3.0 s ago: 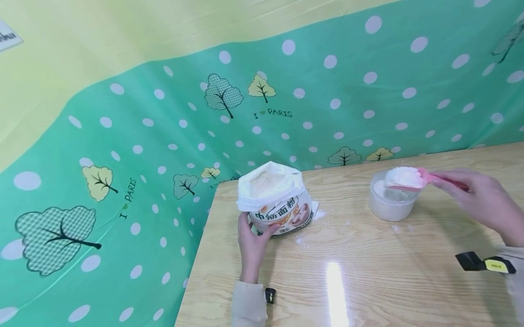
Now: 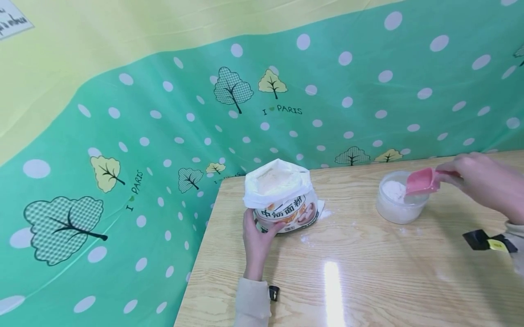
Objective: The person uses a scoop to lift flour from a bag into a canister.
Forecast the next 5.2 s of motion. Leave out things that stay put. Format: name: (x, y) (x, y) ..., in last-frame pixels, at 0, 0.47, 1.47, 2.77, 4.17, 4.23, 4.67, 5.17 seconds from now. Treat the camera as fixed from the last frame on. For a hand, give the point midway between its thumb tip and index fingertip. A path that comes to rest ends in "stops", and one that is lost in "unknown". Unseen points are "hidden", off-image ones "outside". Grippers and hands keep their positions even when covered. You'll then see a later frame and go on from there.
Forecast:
pink plastic scoop: (429, 181) (428, 181) (407, 170) (366, 163) (317, 162) (315, 162) (303, 165) (289, 173)
right hand: (442, 178) (440, 177) (418, 167) (375, 161) (325, 159) (322, 159) (309, 164) (293, 170)

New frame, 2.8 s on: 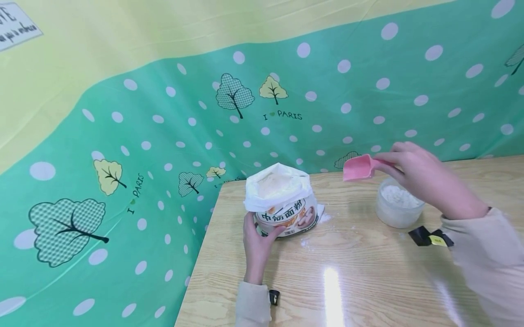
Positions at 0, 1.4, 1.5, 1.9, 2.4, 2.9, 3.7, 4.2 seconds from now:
pink plastic scoop: (365, 167) (317, 165) (315, 166) (303, 169) (289, 176) (286, 177) (284, 172) (282, 172)
right hand: (373, 165) (325, 163) (322, 163) (309, 168) (294, 173) (289, 177) (291, 171) (286, 173)

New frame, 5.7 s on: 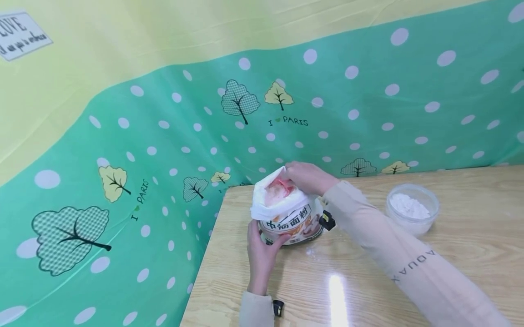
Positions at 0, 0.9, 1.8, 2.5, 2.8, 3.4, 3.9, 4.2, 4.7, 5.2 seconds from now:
right hand: (281, 184) (283, 188) (280, 192) (279, 194) (280, 194) (283, 190) (285, 191) (289, 189) (294, 186) (296, 184)

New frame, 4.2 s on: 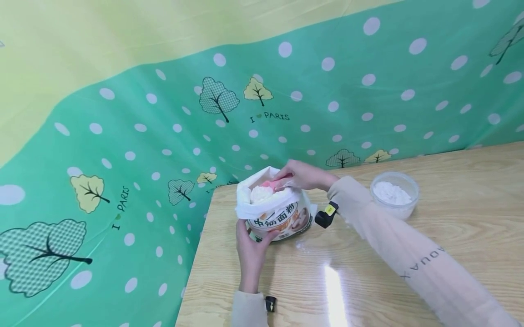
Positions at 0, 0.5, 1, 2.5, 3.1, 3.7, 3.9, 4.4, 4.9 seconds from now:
pink plastic scoop: (268, 189) (270, 187) (271, 184) (284, 177) (292, 173) (302, 173) (306, 173) (313, 174) (326, 171)
right hand: (273, 186) (278, 182) (280, 180) (294, 172) (300, 169) (310, 170) (313, 171) (321, 172) (335, 170)

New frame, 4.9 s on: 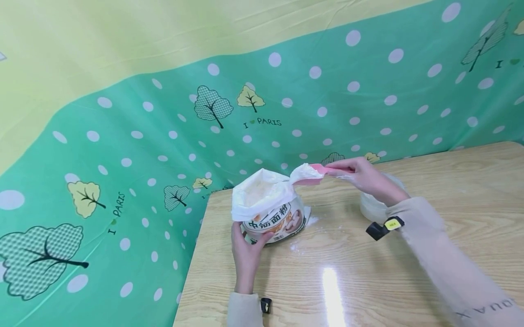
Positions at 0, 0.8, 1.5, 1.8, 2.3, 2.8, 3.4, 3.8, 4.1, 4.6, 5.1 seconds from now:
pink plastic scoop: (316, 173) (334, 171) (348, 170) (356, 169) (369, 170) (378, 171) (392, 174) (398, 177) (403, 177) (407, 177) (408, 177)
right hand: (324, 172) (344, 170) (360, 169) (369, 169) (384, 170) (391, 170) (405, 174) (414, 177) (418, 176) stops

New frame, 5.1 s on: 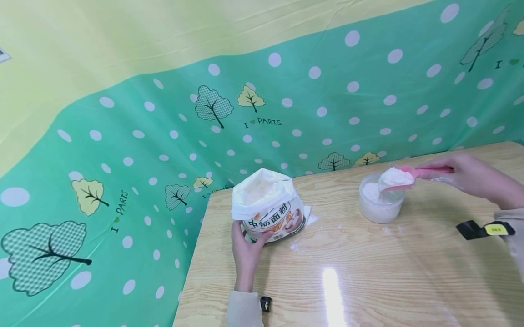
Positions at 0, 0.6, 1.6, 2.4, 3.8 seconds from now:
pink plastic scoop: (407, 177) (406, 177) (403, 177) (402, 175) (394, 162)
right hand: (419, 175) (416, 174) (410, 172) (414, 172) (403, 159)

